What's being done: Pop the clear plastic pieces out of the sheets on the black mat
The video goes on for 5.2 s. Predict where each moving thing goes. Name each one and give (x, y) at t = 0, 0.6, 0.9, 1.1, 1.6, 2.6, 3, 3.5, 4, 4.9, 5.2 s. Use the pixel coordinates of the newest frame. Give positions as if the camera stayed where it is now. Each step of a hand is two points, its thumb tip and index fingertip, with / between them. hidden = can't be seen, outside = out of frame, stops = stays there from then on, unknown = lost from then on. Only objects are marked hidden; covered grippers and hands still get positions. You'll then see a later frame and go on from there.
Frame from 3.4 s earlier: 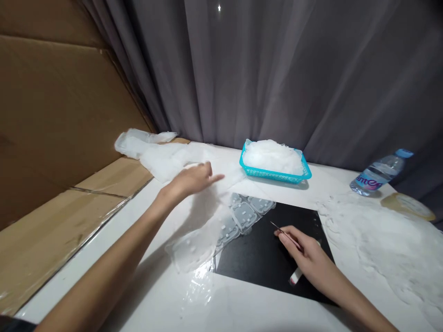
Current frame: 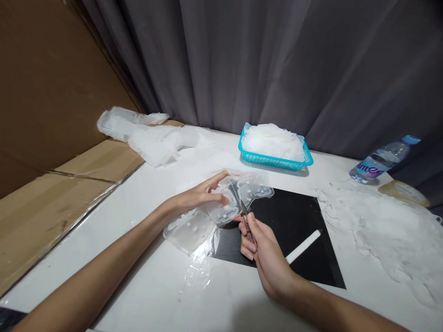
pink thread snips: (246, 222) (244, 214) (244, 213) (244, 212) (244, 213) (246, 214) (246, 214) (246, 214) (246, 212) stops
left hand: (228, 201)/(237, 175) (231, 201)/(238, 175) (232, 203)/(241, 176) (233, 205)/(242, 177) (234, 206)/(243, 178) (235, 210)/(245, 183) (236, 211)/(246, 183) (237, 213)/(246, 185) (239, 216)/(249, 185) stops
right hand: (250, 211)/(237, 225) (248, 213)/(242, 231) (247, 212)/(242, 230) (247, 212)/(243, 230) (248, 212)/(248, 234) (248, 214)/(249, 236) (248, 213)/(248, 235) stops

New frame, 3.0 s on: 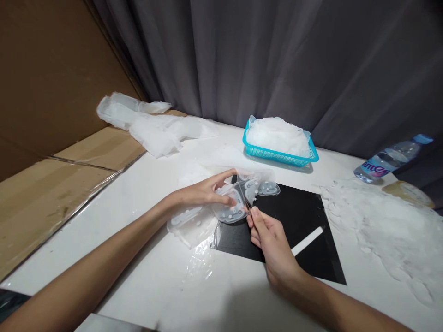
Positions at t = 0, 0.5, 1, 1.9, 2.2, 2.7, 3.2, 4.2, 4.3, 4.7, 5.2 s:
pink thread snips: (249, 207) (249, 207) (249, 205) (248, 203) (248, 203) (247, 202) (248, 202) (246, 197) stops
right hand: (253, 206)/(250, 228) (252, 206)/(252, 227) (252, 202)/(253, 225) (251, 201)/(253, 223) (251, 204)/(252, 225) (250, 201)/(252, 221) (252, 201)/(252, 222) (249, 195)/(254, 219) (249, 195)/(254, 218) (248, 192)/(254, 215) (249, 192)/(255, 214)

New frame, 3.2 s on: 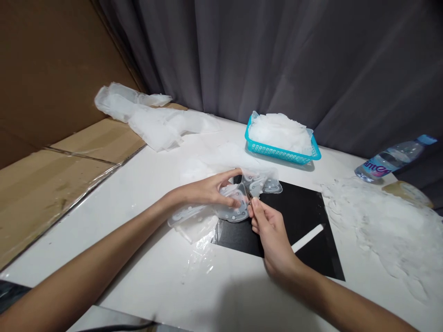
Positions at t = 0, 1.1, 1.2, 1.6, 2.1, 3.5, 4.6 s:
pink thread snips: (250, 197) (249, 193) (248, 193) (248, 191) (249, 190) (273, 185) (288, 192)
clear molded plastic sheet: (234, 196) (234, 195) (234, 195) (234, 195) (235, 195) (252, 183) (256, 218)
clear molded plastic strip: hidden hidden hidden hidden hidden (207, 214) (66, 104)
right hand: (254, 197)/(253, 218) (252, 191)/(256, 215) (252, 190)/(256, 214) (251, 188)/(255, 211) (251, 188)/(257, 210) (273, 194)/(268, 189) (277, 208)/(291, 202)

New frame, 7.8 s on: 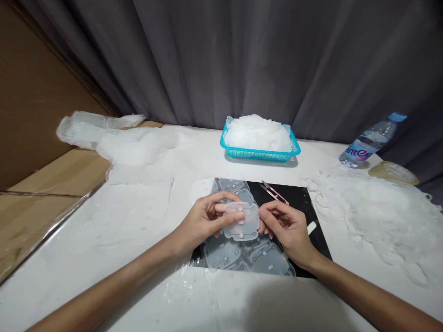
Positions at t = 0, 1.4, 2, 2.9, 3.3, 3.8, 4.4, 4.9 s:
left hand: (245, 214)/(242, 208) (245, 208)/(242, 216) (247, 216)/(244, 224) (249, 224)/(248, 215) (250, 236)/(250, 222) (248, 226)/(248, 218) (248, 223)/(245, 222) (247, 223)/(244, 221)
right hand: (260, 213)/(258, 220) (256, 227)/(248, 220) (254, 229)/(250, 226) (257, 219)/(254, 206) (257, 216)/(253, 206) (256, 219)/(248, 209) (258, 232)/(247, 219) (260, 231)/(249, 221)

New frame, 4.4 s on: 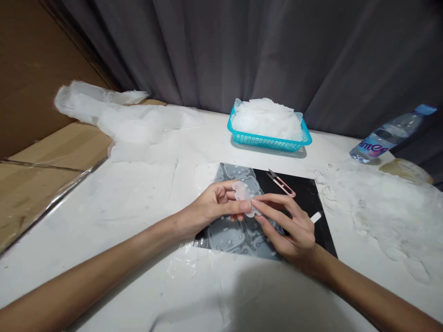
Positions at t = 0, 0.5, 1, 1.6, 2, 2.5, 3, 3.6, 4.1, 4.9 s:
pink thread snips: (282, 184) (282, 184) (282, 184) (282, 184) (282, 184) (282, 184) (282, 184) (283, 174) (303, 160) (317, 157)
flat white stick tool: (315, 218) (315, 218) (315, 218) (315, 218) (315, 218) (315, 218) (315, 218) (315, 218) (315, 218) (304, 236)
clear molded plastic sheet: (242, 228) (242, 228) (242, 228) (242, 228) (242, 228) (242, 228) (242, 218) (238, 215) (239, 216) (242, 216)
small clear plastic piece: (246, 199) (246, 199) (246, 199) (247, 203) (248, 208) (250, 201) (408, 178) hidden hidden hidden
left hand: (256, 206)/(251, 206) (254, 207)/(250, 206) (254, 215)/(245, 206) (257, 213)/(245, 211) (260, 227)/(245, 220) (255, 206)/(244, 211) (233, 191)/(217, 169) (230, 194)/(227, 163) (240, 199)/(243, 167) (259, 187)/(259, 176)
right hand: (262, 217)/(255, 202) (265, 217)/(258, 204) (267, 215)/(255, 204) (265, 219)/(252, 211) (263, 220)/(253, 216) (266, 214)/(256, 209) (400, 162)/(412, 169) (284, 178)/(283, 178) (290, 196)/(290, 189) (322, 231)/(320, 230)

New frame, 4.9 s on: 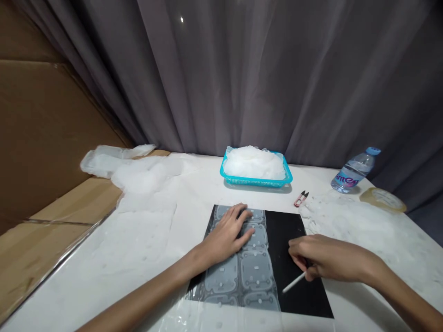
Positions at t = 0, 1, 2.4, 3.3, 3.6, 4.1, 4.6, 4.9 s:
flat white stick tool: (296, 280) (282, 210) (283, 231) (286, 233) (285, 231) (283, 238) (282, 245) (316, 185)
small clear plastic piece: (255, 217) (255, 217) (255, 217) (255, 217) (255, 217) (255, 217) (257, 213) (289, 177)
left hand: (253, 229)/(253, 216) (255, 236)/(254, 217) (260, 235)/(257, 216) (260, 235)/(258, 217) (260, 235)/(258, 216) (259, 236)/(259, 219) (257, 235)/(255, 210) (258, 234)/(249, 200)
right hand: (316, 273)/(312, 272) (270, 224)/(277, 220) (263, 231)/(263, 233) (267, 233)/(265, 234) (264, 232)/(264, 233) (266, 233)/(265, 237) (260, 233)/(252, 225) (303, 173)/(293, 172)

